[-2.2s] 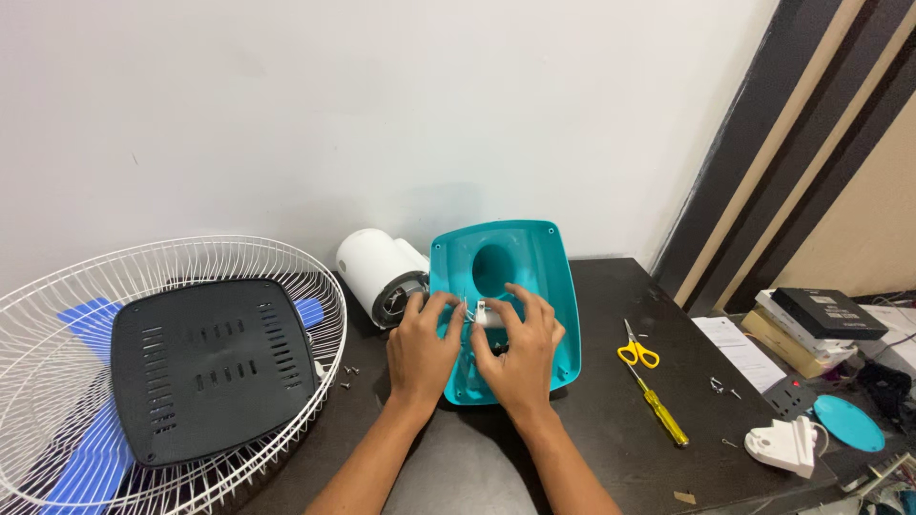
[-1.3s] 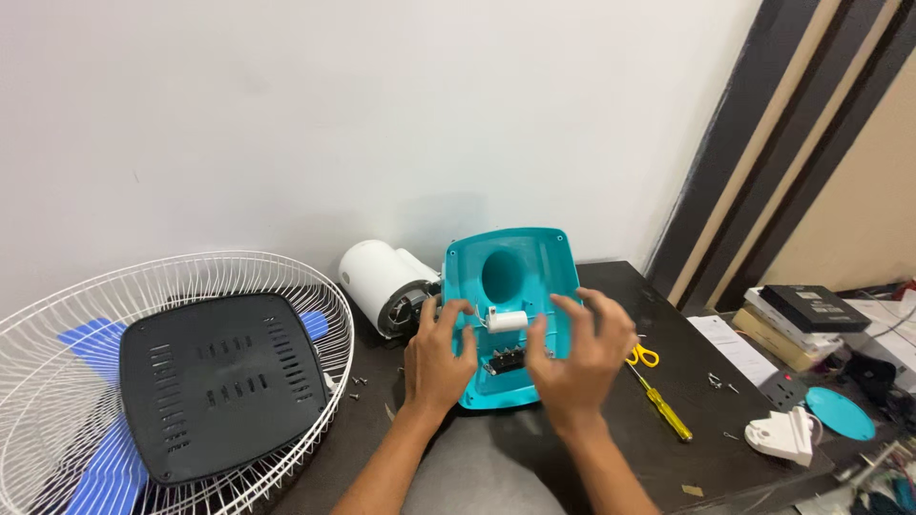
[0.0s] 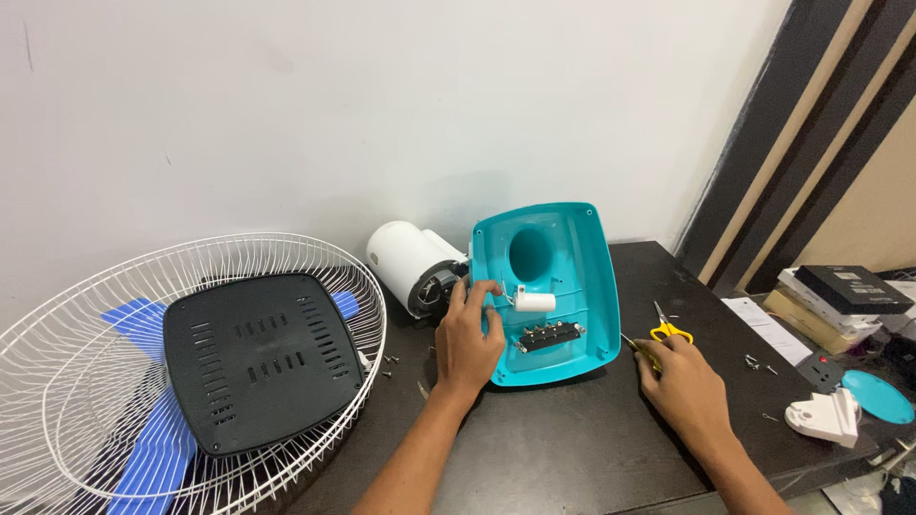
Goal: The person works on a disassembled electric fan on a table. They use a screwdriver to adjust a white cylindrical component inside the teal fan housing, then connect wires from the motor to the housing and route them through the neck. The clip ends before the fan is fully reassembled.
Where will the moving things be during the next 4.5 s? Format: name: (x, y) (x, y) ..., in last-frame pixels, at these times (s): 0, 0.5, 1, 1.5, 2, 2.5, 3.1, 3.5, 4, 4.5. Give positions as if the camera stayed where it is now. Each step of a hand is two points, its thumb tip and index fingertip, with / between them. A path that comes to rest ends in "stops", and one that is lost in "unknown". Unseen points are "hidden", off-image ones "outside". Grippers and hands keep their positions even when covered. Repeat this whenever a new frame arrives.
white cylindrical capacitor: (535, 302) (538, 298) (539, 299) (539, 300) (539, 299) (540, 298) (544, 294) (533, 296) (517, 298) (513, 289)
yellow screwdriver: (648, 360) (652, 355) (660, 356) (650, 350) (648, 347) (649, 346) (658, 360) (665, 371) stops
left hand: (488, 310)/(496, 292) (497, 307)/(499, 285) (505, 311)/(500, 287) (509, 314)/(508, 293) (516, 312)/(510, 296) (519, 311)/(511, 298) (521, 314)/(514, 302) (517, 316)/(511, 302) (498, 313)/(495, 310) (488, 311)/(489, 293)
right hand: (638, 359)/(638, 344) (643, 358)/(652, 340) (647, 355)/(651, 345) (656, 351)/(658, 342) (651, 352)/(654, 343) (655, 351)/(657, 343) (614, 345)/(619, 326) (527, 314)/(531, 281) (508, 304)/(525, 295) (501, 286)/(518, 294)

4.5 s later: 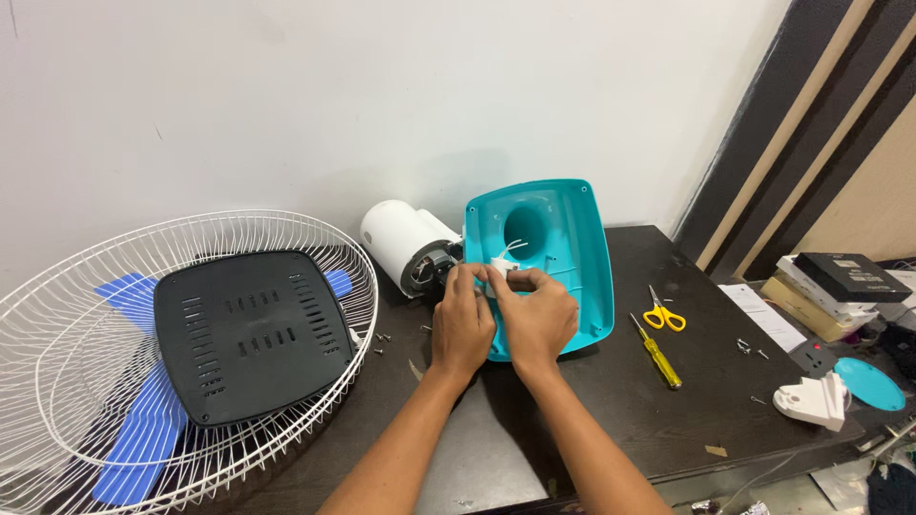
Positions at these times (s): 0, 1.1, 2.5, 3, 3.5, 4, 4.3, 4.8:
teal fan base housing: (540, 267) (555, 267) (571, 264) stops
white cylindrical capacitor: (502, 270) (545, 287) stops
left hand: (478, 294)/(480, 275) (504, 310)/(490, 245) (456, 296)/(428, 261) (466, 324)/(477, 305) (565, 439)/(565, 433) (520, 359)/(528, 344) (489, 317)/(480, 279) (477, 327)/(480, 305)
right hand: (491, 268)/(509, 277) (658, 337)/(653, 325) (633, 341)/(642, 337) (458, 381)/(446, 375) (423, 368)/(408, 340) (452, 358)/(440, 329) (457, 346)/(455, 310) (452, 353)/(452, 343)

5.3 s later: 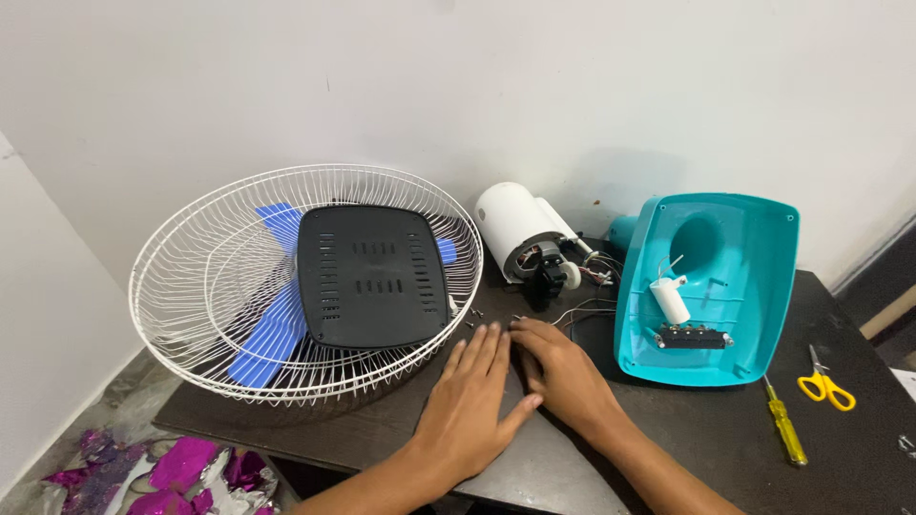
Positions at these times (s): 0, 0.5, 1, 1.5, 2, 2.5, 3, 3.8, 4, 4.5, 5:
teal fan base housing: (706, 288) (706, 288) (706, 288) (706, 288) (701, 301) (703, 322) (745, 328) (829, 334) (884, 340) (853, 333) (780, 336)
bundle of colored motor wires: (584, 308) (584, 308) (584, 308) (584, 308) (584, 308) (584, 308) (623, 275) (625, 285) (627, 290) (624, 290) (631, 295)
left hand: (538, 398)/(499, 334) (540, 410)/(480, 341) (531, 407)/(481, 351) (511, 400)/(494, 358) (512, 400)/(494, 358) (531, 387)/(501, 386) (619, 316)/(601, 304) (606, 331)/(599, 327) (604, 330)/(598, 324) (595, 301)/(610, 287) (623, 346)/(615, 328)
right hand: (529, 357)/(515, 327) (498, 340)/(495, 314) (536, 319)/(537, 306) (749, 319)/(816, 292) (762, 344)/(785, 317) (770, 365)/(785, 342) (807, 372)/(826, 352) (856, 387)/(873, 373) (876, 399)/(892, 380) (871, 397)/(885, 380) (852, 386)/(867, 371)

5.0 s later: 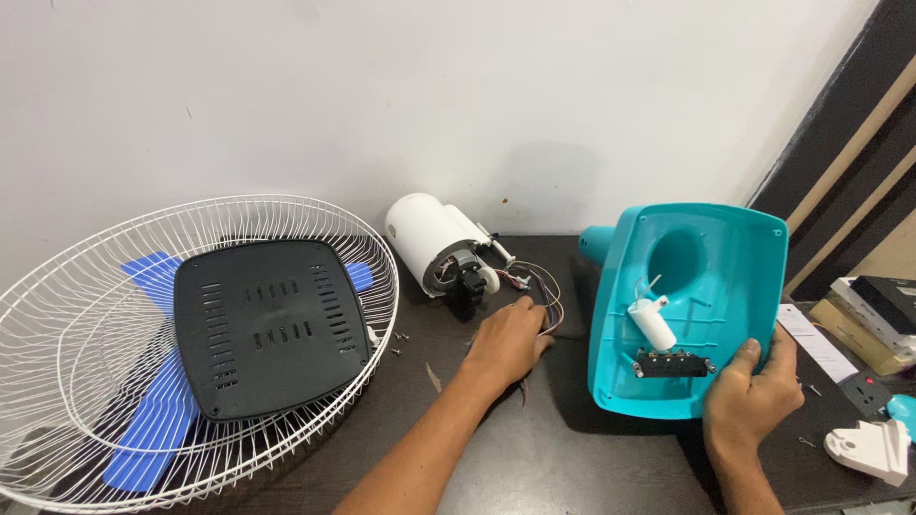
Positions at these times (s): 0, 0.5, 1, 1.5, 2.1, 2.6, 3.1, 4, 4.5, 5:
teal fan base housing: (687, 309) (679, 311) (669, 315) (654, 313) stops
bundle of colored motor wires: (547, 300) (523, 265) (508, 274) (506, 278) (508, 264) (539, 277) (549, 295) (539, 299) (523, 300) (519, 290)
short loose black wire: (570, 338) (534, 271) (498, 204) (499, 202) (531, 204) hidden hidden hidden hidden hidden
left hand: (551, 343)/(541, 325) (520, 263)/(521, 261) (504, 247)/(523, 245) (508, 247)/(524, 242) (497, 246)/(510, 241) (540, 275)/(550, 296) (552, 320)/(524, 297) (540, 326)/(519, 335) (517, 262)/(536, 272) (520, 264)/(541, 276)
right hand: (751, 343)/(760, 326) (745, 343)/(756, 323) (726, 344)/(745, 330) (582, 292)/(587, 281) (543, 229)/(553, 224) (546, 329)/(549, 311) (541, 365)/(536, 341) (545, 373)/(537, 368) (549, 357)/(549, 331) (515, 311)/(529, 300)

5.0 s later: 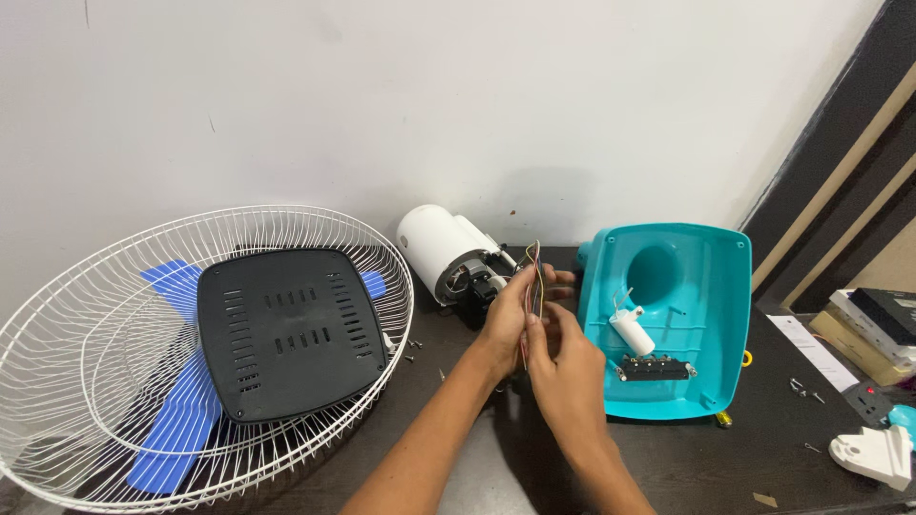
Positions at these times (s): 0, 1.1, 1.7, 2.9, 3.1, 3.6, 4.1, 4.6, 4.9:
bundle of colored motor wires: (535, 298) (527, 356) (542, 349) (539, 325) (543, 344) (531, 373) (551, 332) (566, 319) (573, 323)
left hand: (533, 273)/(554, 285) (522, 283)/(534, 285) (531, 301)/(531, 285) (522, 285)/(537, 277) (539, 284)/(534, 311) (540, 284)/(521, 318) (528, 292)/(546, 305) (532, 279)/(549, 281) (539, 277)/(554, 289)
right hand: (533, 318)/(545, 307) (533, 400)/(537, 432) (534, 379)/(551, 363) (547, 350)/(556, 380) (545, 361)/(555, 393) (532, 391)/(550, 423) (568, 355)/(581, 387) (589, 347)/(596, 373) (603, 357)/(606, 383)

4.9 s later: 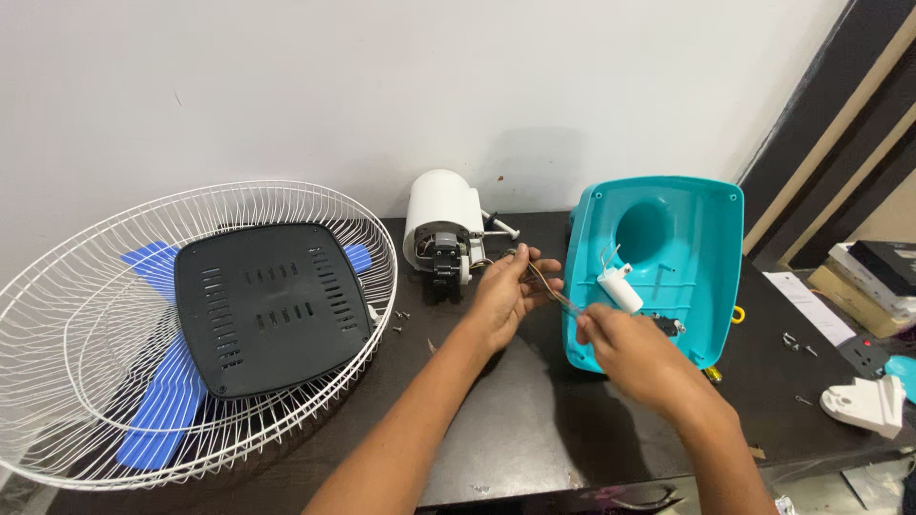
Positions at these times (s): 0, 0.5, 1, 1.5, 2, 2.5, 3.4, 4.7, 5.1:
teal fan base housing: (653, 272) (653, 272) (653, 272) (653, 272) (653, 272) (653, 272) (646, 278) (675, 225) (686, 197)
bundle of colored motor wires: (554, 290) (564, 303) (582, 304) (596, 305) (543, 307) (560, 248) (510, 231) (517, 250) (533, 259)
left hand: (520, 246)/(537, 258) (521, 254)/(539, 263) (511, 245)/(529, 256) (567, 257)/(542, 268) (655, 358)/(648, 336) (551, 261)/(548, 267) (511, 241)/(515, 261) (515, 256)/(517, 273) (534, 265)/(531, 281)
right hand: (580, 321)/(585, 347) (600, 340)/(596, 359) (648, 348)/(660, 381) (677, 339)/(684, 364) (664, 353)/(668, 379) (669, 290)/(663, 300) (555, 299)/(579, 265) (752, 250)/(746, 238) (735, 239)/(738, 222)

